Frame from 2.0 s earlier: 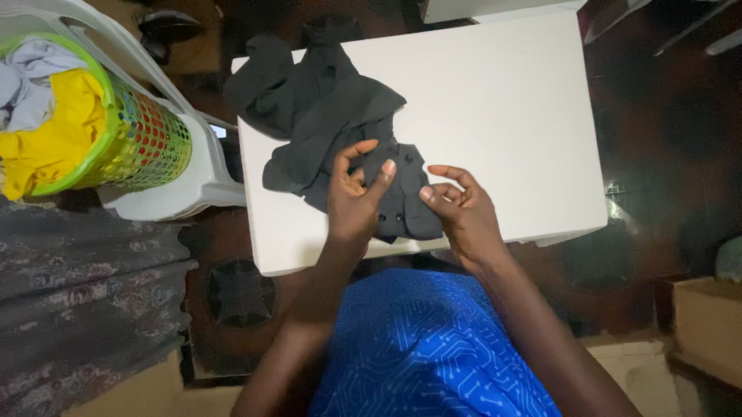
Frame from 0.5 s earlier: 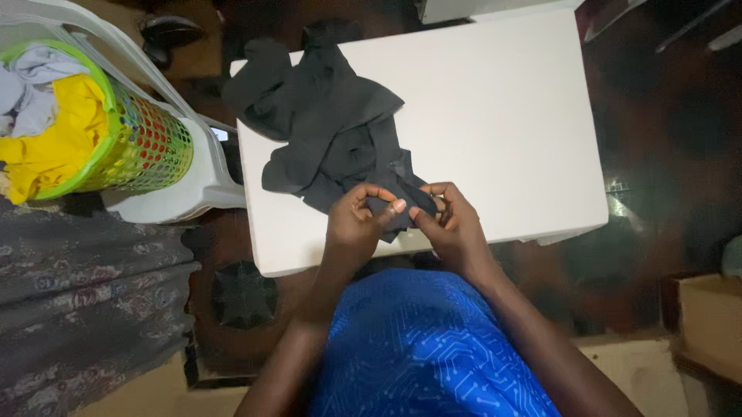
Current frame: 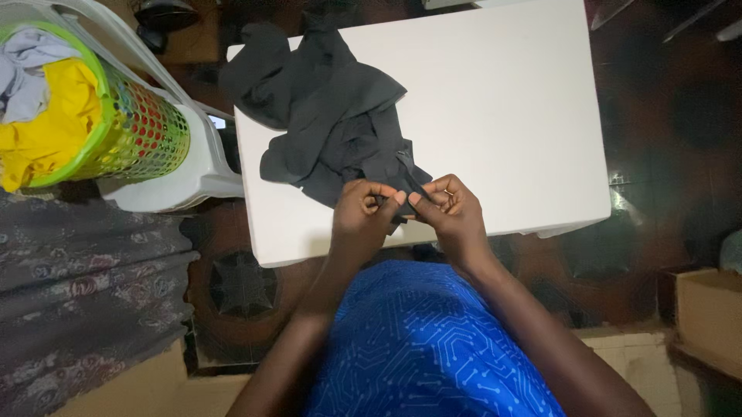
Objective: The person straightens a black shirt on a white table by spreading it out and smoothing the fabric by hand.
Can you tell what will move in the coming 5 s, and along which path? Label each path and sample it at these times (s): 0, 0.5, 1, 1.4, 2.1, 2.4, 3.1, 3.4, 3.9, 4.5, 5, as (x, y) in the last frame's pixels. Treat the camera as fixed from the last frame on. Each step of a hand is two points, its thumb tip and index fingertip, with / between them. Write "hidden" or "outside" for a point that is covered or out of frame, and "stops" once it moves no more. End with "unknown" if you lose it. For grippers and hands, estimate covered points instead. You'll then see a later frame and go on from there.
left hand: (401, 196)/(394, 200) (395, 216)/(384, 211) (396, 201)/(396, 201) (397, 185)/(399, 184) (391, 178)/(392, 176) (399, 186)/(397, 176) (398, 188)/(394, 175) (398, 188)/(396, 174) (391, 184)/(388, 172) (395, 186)/(392, 175) (398, 189)/(403, 185)
right hand: (414, 196)/(421, 194) (404, 213)/(404, 203) (407, 203)/(411, 193) (407, 205)/(402, 191) (402, 200)/(411, 179) (406, 197)/(412, 182) (416, 191)/(410, 190) (421, 187)/(413, 188) (410, 197)/(405, 192) (413, 193)/(408, 194) (414, 194)/(416, 190)

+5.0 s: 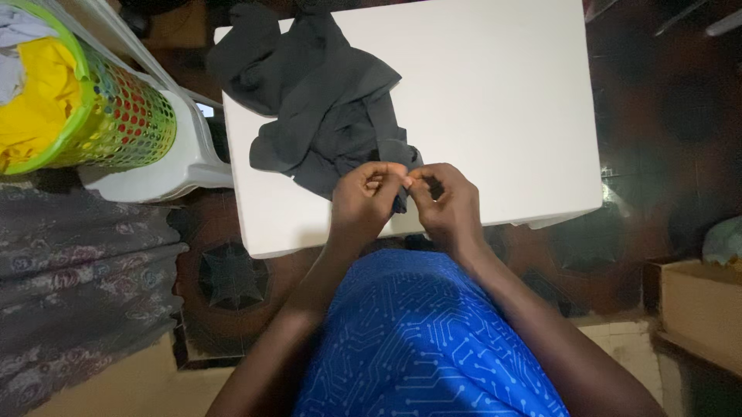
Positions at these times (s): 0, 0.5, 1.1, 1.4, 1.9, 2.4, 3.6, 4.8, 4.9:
left hand: (397, 176)/(401, 172) (391, 172)/(389, 170) (400, 169)/(397, 156) (403, 166)/(398, 168) (375, 160)/(389, 158) (384, 176)/(379, 162) (339, 130)/(367, 111) (369, 147)/(392, 166) (367, 150)/(381, 176)
right hand: (412, 182)/(414, 178) (401, 185)/(405, 176) (418, 179)/(414, 181) (423, 171)/(418, 174) (416, 181)/(416, 187) (420, 187)/(415, 179) (415, 213)/(430, 163) (454, 162)/(444, 167) (460, 160)/(451, 166)

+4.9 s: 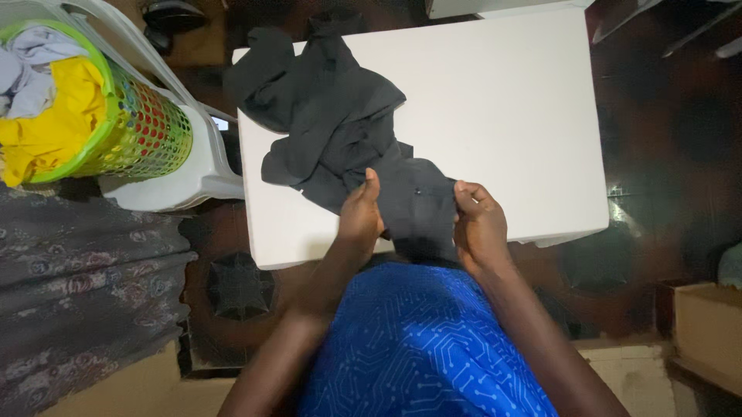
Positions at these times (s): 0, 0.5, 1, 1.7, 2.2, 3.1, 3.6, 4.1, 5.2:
black long-sleeved shirt: (335, 130) (337, 133) (338, 136) (332, 131) (332, 132) (336, 139) (332, 134) (337, 125) (350, 140)
left hand: (371, 172)/(385, 196) (385, 173)/(402, 188) (371, 142)/(374, 158) (359, 130)/(383, 145) (389, 127)/(413, 129) (429, 165)/(435, 167) (361, 145)/(407, 149) (327, 156)/(335, 142) (349, 191)/(339, 198)
right hand: (460, 183)/(451, 189) (414, 238)/(424, 194) (425, 252)/(469, 181) (421, 211)/(441, 156) (478, 205)/(444, 170) (466, 209)/(453, 194) (462, 214)/(454, 203) (529, 223)/(529, 212) (563, 180)/(555, 184)

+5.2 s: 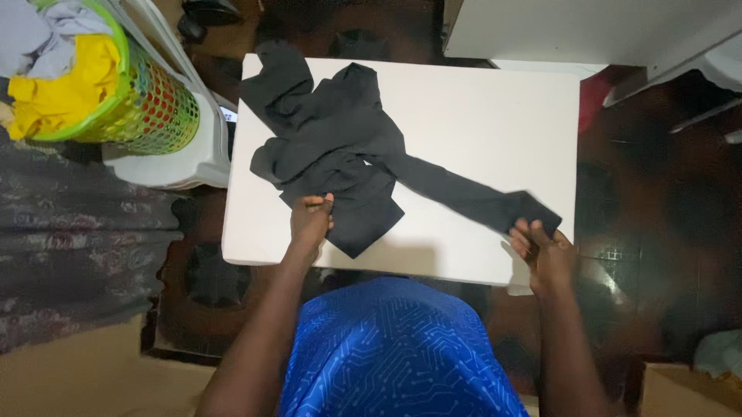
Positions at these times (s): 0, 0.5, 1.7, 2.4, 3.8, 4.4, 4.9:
black long-sleeved shirt: (342, 148) (328, 152) (339, 152) (343, 169) (354, 172) (363, 179) (338, 170)
left hand: (333, 196)/(323, 200) (327, 192)/(321, 188) (290, 148)/(302, 157) (332, 190)/(316, 152) (263, 181)/(276, 192) (291, 181)/(310, 168) (193, 85)/(228, 77)
right hand: (535, 223)/(529, 225) (533, 213)/(535, 218) (371, 214)/(378, 204) (397, 178)/(382, 173) (486, 253)/(502, 234) (396, 235)/(411, 216) (441, 204)/(446, 198)

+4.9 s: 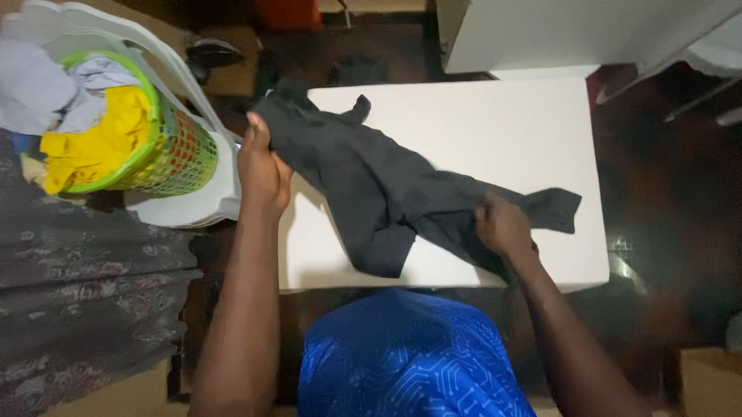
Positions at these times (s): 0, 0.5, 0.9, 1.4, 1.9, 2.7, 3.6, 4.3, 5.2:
black long-sleeved shirt: (383, 185) (408, 182) (407, 198) (418, 217) (421, 197) (444, 198) (432, 259) (406, 298) (409, 163)
left hand: (251, 118)/(274, 107) (404, 198)/(402, 187) (399, 277)/(394, 258) (412, 233)/(408, 261) (407, 206)/(426, 210) (438, 219)/(422, 168) (338, 334)/(332, 324) (288, 215)/(278, 184) (327, 230)/(298, 221)
right hand: (479, 209)/(482, 203) (443, 196)/(442, 141) (438, 260)/(439, 240) (438, 182)/(449, 164) (425, 210)/(449, 165) (510, 211)/(508, 184) (703, 251)/(728, 238) (680, 305)/(659, 272) (488, 244)/(522, 226)

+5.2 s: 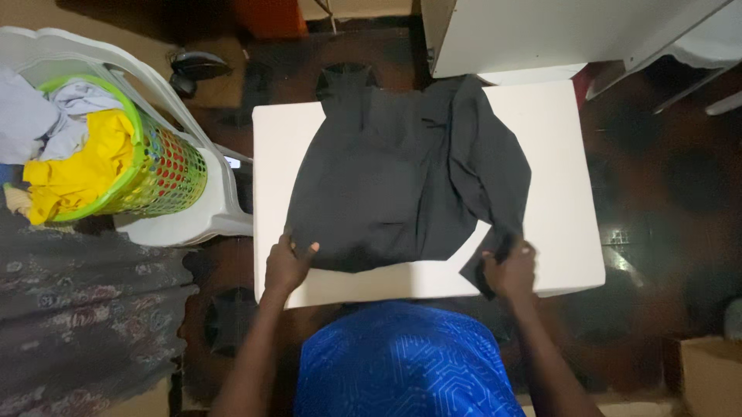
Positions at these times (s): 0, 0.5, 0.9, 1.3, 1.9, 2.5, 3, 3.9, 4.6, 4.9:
black long-sleeved shirt: (400, 174) (397, 166) (393, 164) (383, 173) (374, 174) (371, 175) (384, 176) (402, 184) (397, 176) (402, 179)
left hand: (320, 246)/(291, 237) (300, 227)/(290, 230) (274, 248)/(271, 240) (270, 278)/(264, 272) (356, 240)/(362, 231) (382, 220)/(380, 244) (346, 188)/(364, 189) (391, 227)/(385, 215) (308, 236)/(290, 239) (331, 240)/(328, 236)
right hand: (483, 252)/(516, 233) (592, 204)/(609, 201) (462, 213)/(493, 200) (470, 217)/(489, 201) (433, 226)/(429, 228) (426, 247)/(427, 223) (462, 289)/(466, 286) (520, 291)/(532, 278) (372, 253)/(371, 247) (357, 240)/(357, 235)

